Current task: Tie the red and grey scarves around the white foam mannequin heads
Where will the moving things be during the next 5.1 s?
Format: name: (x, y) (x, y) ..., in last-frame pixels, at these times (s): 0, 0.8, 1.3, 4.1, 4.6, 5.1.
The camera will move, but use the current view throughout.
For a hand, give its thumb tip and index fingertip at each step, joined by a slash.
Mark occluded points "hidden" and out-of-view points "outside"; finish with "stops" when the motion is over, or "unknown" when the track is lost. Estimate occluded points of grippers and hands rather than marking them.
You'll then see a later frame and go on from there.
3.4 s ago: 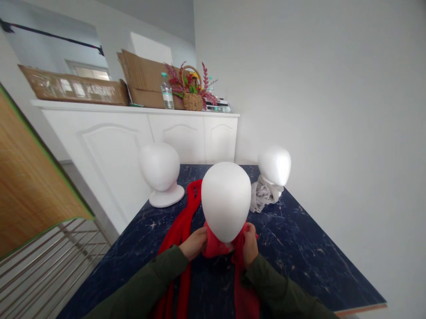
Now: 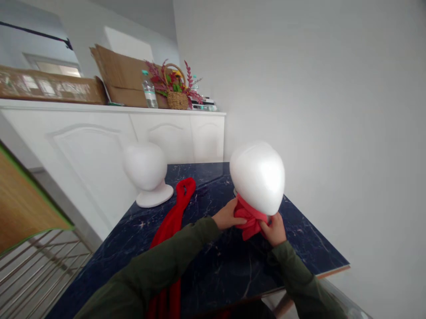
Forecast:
white foam mannequin head: (257, 181) (286, 178) stops
coral pink scarf: (250, 219) (272, 203) stops
long red scarf: (169, 227) (169, 227) (195, 218) outside outside (174, 292)
left hand: (247, 222)/(248, 198) (221, 211)/(218, 201) (197, 230)/(203, 225) outside outside unknown
right hand: (260, 218)/(262, 207) (276, 209)/(289, 202) (208, 218)/(202, 224) unknown

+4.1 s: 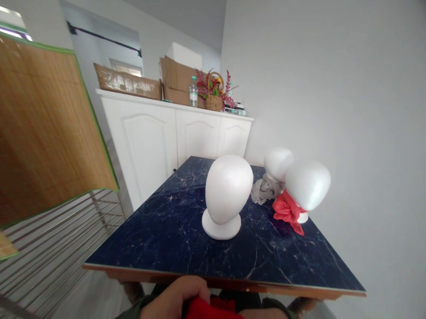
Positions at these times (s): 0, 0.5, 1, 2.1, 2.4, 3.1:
long red scarf: (212, 309) (201, 292) (204, 233) (241, 238) (237, 243) (203, 252)
left hand: outside/(205, 313) (181, 297)/(185, 291) unknown

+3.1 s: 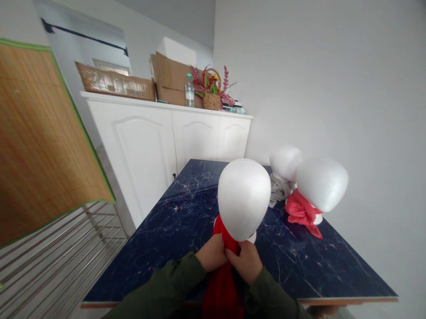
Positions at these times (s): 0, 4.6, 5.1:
long red scarf: (224, 273) (334, 273) (334, 273)
left hand: (235, 254)/(247, 237) (227, 213)/(225, 212) (227, 213)/(225, 212)
right hand: (228, 250)/(230, 251) (218, 215)/(215, 218) (218, 215)/(215, 218)

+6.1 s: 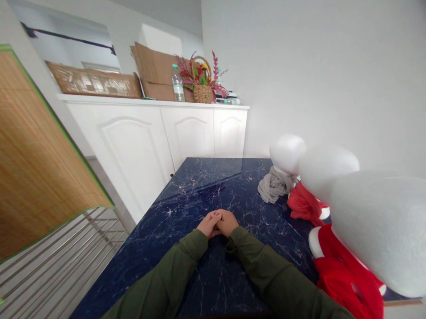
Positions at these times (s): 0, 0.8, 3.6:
white foam mannequin head: (379, 231) (379, 231) (248, 182)
long red scarf: (346, 278) (346, 278) (248, 244)
left hand: (223, 214)/(222, 213) (223, 214)/(221, 213) (250, 217)/(247, 198)

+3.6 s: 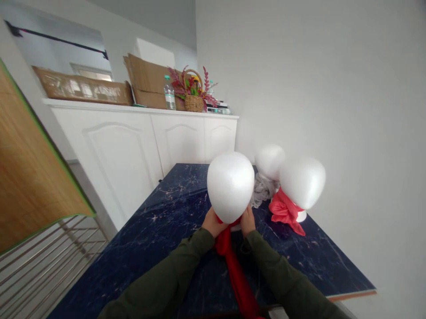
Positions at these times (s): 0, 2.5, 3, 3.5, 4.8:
long red scarf: (227, 246) (166, 200) (177, 214) (176, 231) (187, 226)

